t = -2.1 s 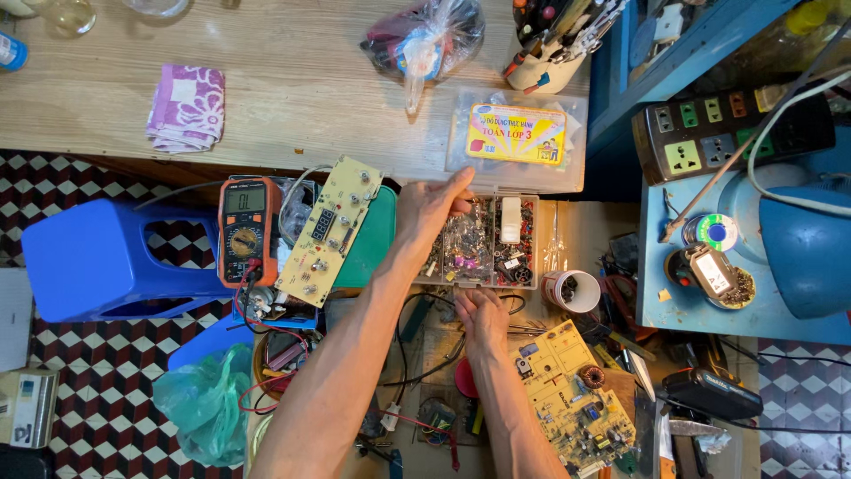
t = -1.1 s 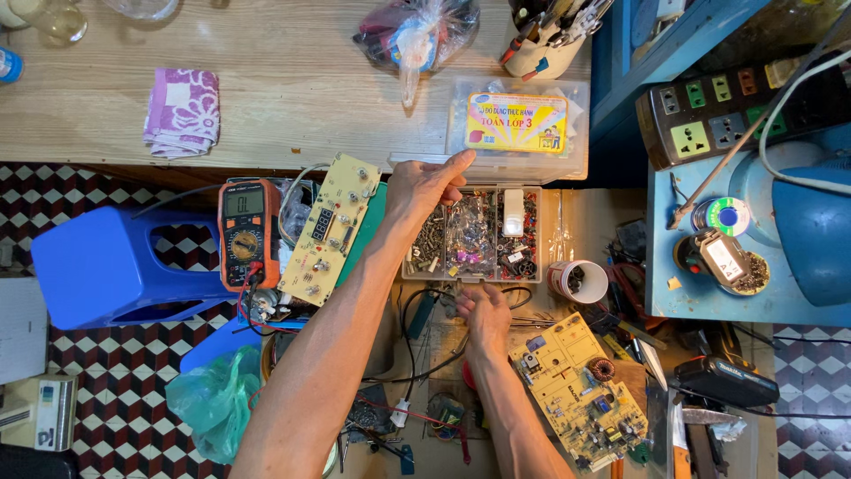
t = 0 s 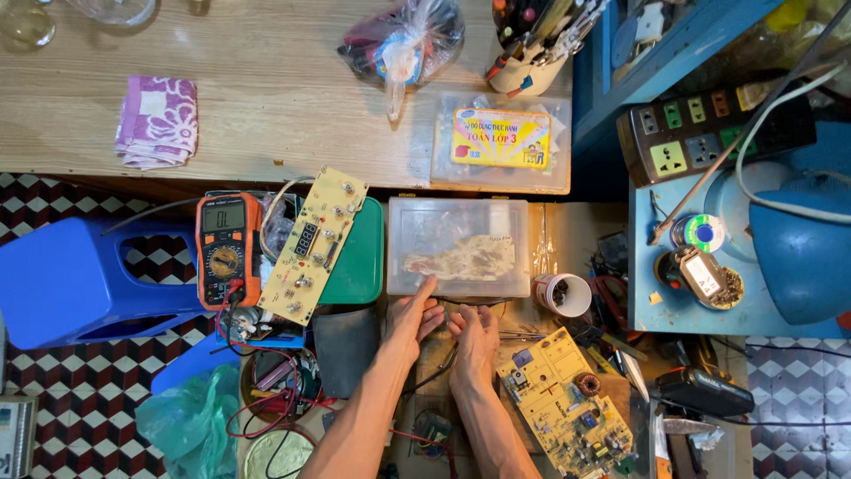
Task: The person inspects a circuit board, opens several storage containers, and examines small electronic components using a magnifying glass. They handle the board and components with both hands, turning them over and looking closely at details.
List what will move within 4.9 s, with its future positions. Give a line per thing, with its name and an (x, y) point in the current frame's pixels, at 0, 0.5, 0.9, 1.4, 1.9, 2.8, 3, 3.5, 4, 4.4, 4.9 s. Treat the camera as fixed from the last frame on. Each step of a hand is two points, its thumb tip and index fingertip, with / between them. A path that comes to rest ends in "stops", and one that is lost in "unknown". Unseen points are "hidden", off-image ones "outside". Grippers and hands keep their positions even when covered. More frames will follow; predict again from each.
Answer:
translucent white parts box: (457, 247) (461, 244) (467, 249) (468, 239) (464, 223) (495, 182) (505, 196) (499, 253) (513, 299) (516, 294) (525, 185)
yellow compartment box with labelled lid: hidden hidden hidden hidden hidden (397, 234) (397, 234) (397, 234) (447, 202) (440, 212) (393, 338)
black power cord: (433, 374) (433, 374) (433, 374) (433, 374) (433, 374) (435, 347) (452, 335) (436, 351) stops
left hand: (431, 281)/(427, 294) (435, 277)/(437, 288) (441, 288)/(440, 286) (435, 284)/(428, 271) (440, 284)/(424, 258) (452, 274)/(450, 256) (467, 281)/(458, 284) (443, 244)/(439, 253) (467, 231)/(468, 228) (456, 270)/(460, 256) (413, 354)/(417, 347)
right hand: (465, 305)/(475, 301) (479, 293)/(472, 299) (482, 284)/(470, 295) (488, 282)/(471, 285) (510, 272)/(495, 262) (585, 246)/(567, 228) (593, 252)/(574, 241) (588, 308)/(573, 296) (605, 343)/(592, 331) (613, 350)/(594, 334) (596, 239)/(595, 222)

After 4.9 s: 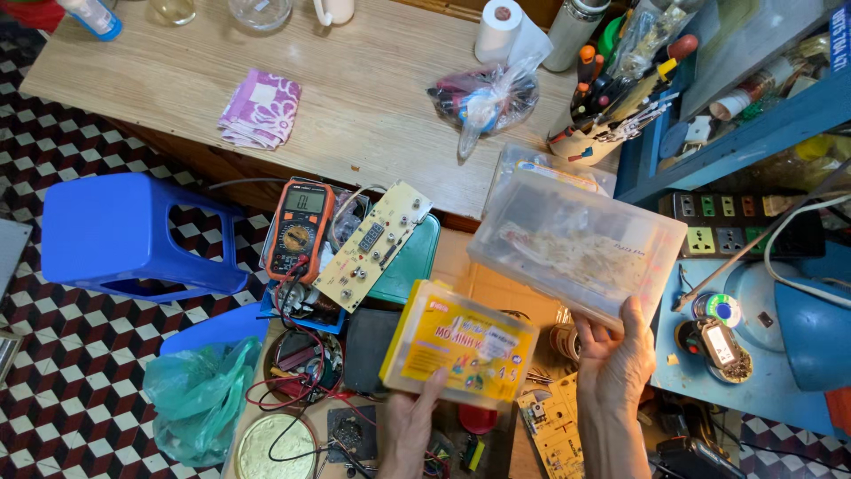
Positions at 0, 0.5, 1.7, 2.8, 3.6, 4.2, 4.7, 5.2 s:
translucent white parts box: (576, 246) (528, 283) hidden hidden hidden hidden hidden hidden
yellow compartment box with labelled lid: (460, 346) (389, 356) (518, 272) (501, 279) (511, 281) (508, 288) stops
left hand: (440, 375)/(440, 371) (356, 383)/(355, 364) (477, 277)/(474, 264) (460, 293)/(461, 309) (491, 209)/(491, 189) (524, 320)/(525, 293) (518, 322)/(517, 297) (532, 315)/(533, 293)
right hand: (636, 305)/(630, 292) (590, 316)/(583, 313) (593, 308)/(606, 300) (537, 313)/(536, 320) (530, 335)/(525, 323) (478, 420)/(467, 410) (491, 431)/(481, 421) (513, 426)/(500, 413)

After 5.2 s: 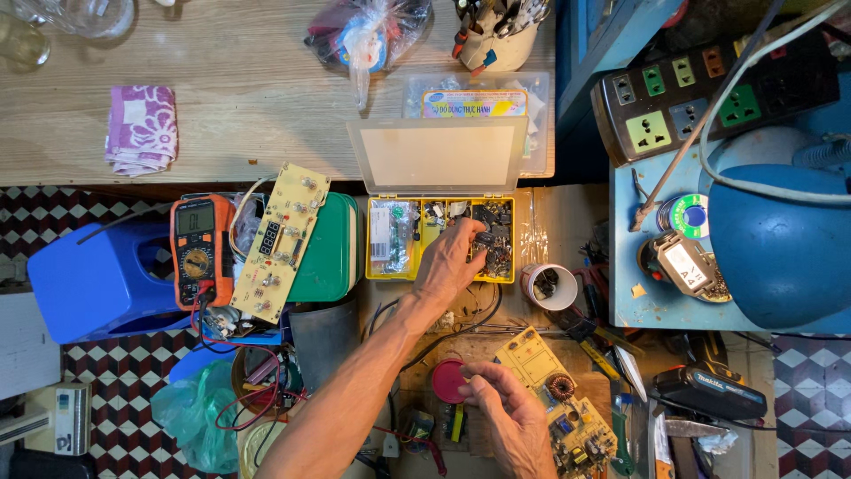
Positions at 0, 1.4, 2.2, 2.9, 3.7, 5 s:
small black component with pins: hidden outside (572, 457) (572, 459) (540, 437) (584, 377)
left hand: (488, 254)/(480, 230) outside (550, 449)/(552, 432) (544, 448)/(553, 423) (523, 427)/(527, 412) (483, 239)/(481, 226)
right hand: (481, 381)/(470, 369) outside (593, 435)/(575, 416) (592, 438)/(584, 413) (550, 432)/(549, 412) (595, 380)/(591, 364)

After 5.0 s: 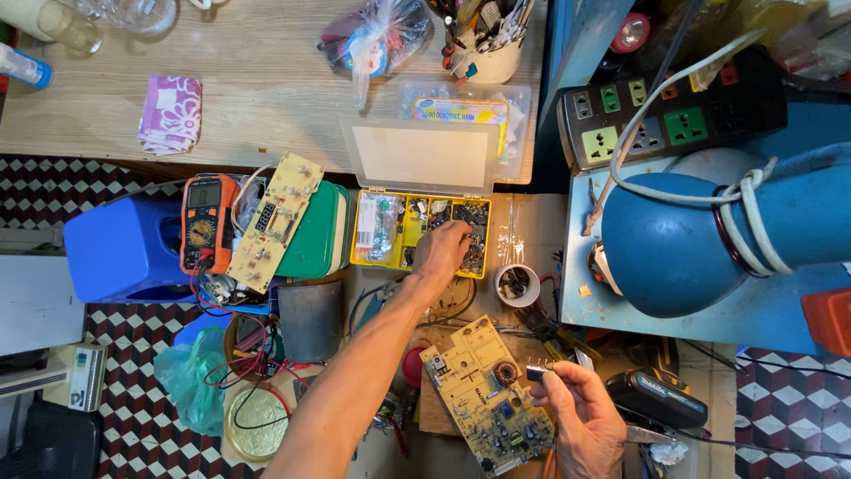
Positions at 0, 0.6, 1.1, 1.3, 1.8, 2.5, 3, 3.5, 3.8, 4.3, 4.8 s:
small black component with pins: (537, 374) (534, 372) (532, 372) (533, 371) (534, 368) (614, 303) (626, 299) stops
small black component with metal back: hidden hidden hidden hidden (465, 250) (481, 320) (490, 399) (472, 441) (475, 448) (509, 454) (528, 394)
left hand: (469, 241)/(468, 229) (455, 239)/(451, 237) (454, 241)/(457, 242) (454, 242)/(456, 245) (459, 245)/(464, 248) (458, 328)/(466, 329) (479, 432)/(477, 401) (464, 474)/(443, 412) outside/(440, 422) (494, 453)/(516, 449) (512, 384)/(534, 380)
right hand: (552, 380)/(552, 366) (549, 379)/(548, 365) (548, 379)/(545, 365) (549, 377)/(545, 365) (549, 374)/(546, 363) (610, 323)/(619, 303) (521, 397)/(509, 384) (506, 432)/(495, 418) (505, 441)/(493, 426) (522, 459)/(507, 443) (628, 468)/(622, 442)

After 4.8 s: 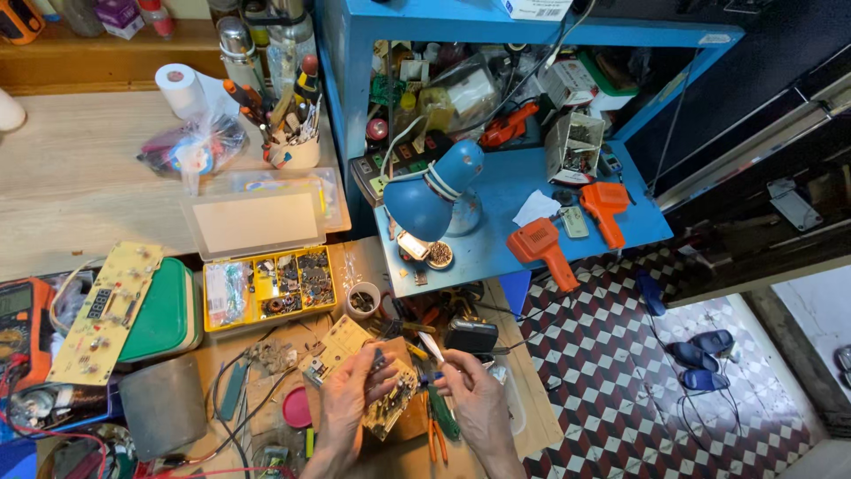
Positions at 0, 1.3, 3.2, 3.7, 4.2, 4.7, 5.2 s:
small black component with metal back: (379, 359) (447, 302) (475, 284) (446, 288) (413, 292) (374, 298) (392, 288)
black magnifying glass: hidden hidden hidden (478, 266) (413, 319) (430, 317) (449, 283)
left hand: (366, 353)/(381, 351) (445, 305)/(441, 297) (466, 287)/(471, 283) (360, 329)/(367, 324) (350, 292)/(359, 283) (361, 292)/(370, 287) (392, 291)/(385, 279)
right hand: (447, 367)/(442, 359) (546, 127)/(548, 115) (499, 210)/(491, 210) (409, 326)/(409, 327) (402, 374)/(404, 374) (451, 380)/(445, 371) (466, 336)/(463, 325)

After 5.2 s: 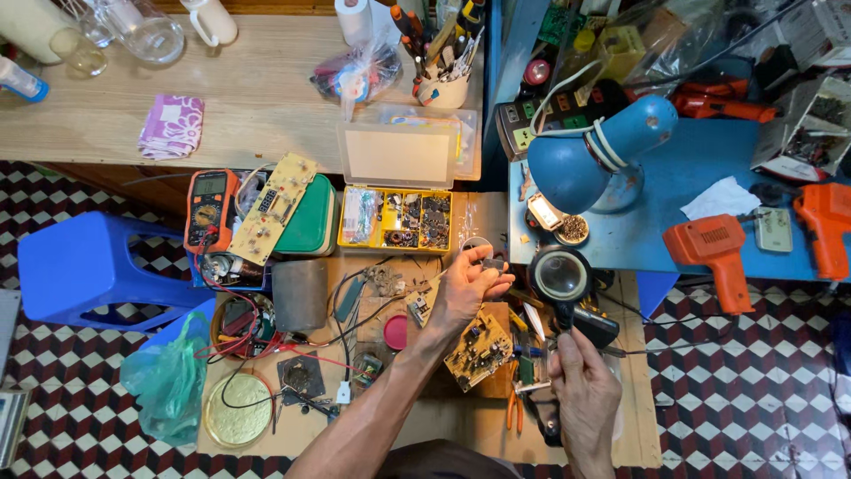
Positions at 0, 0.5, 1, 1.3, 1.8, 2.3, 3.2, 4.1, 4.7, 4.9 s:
small black component with metal back: (493, 265) (507, 264) (508, 272) (509, 271) (509, 269) (507, 268) (507, 270) (505, 272) (494, 280) (507, 274)
black magnifying glass: (560, 277) (510, 271) (514, 272) (514, 273) (513, 273) (513, 275) (511, 277) (510, 279) (622, 314) (631, 316)
left hand: (492, 269)/(489, 252) (512, 281)/(505, 260) (517, 281)/(506, 256) (519, 281)/(509, 257) (516, 282)/(506, 259) (517, 284)/(505, 259) (516, 287)/(505, 262) (514, 288)/(504, 263) (485, 273)/(491, 268) (504, 265)/(505, 263)
right hand: (563, 344)/(563, 328) (527, 333)/(529, 314) (527, 337)/(530, 314) (527, 338)/(531, 315) (526, 338)/(529, 316) (526, 339)/(529, 316) (524, 343)/(527, 320) (524, 344)/(526, 323) (608, 370)/(598, 357) (617, 374)/(605, 362)

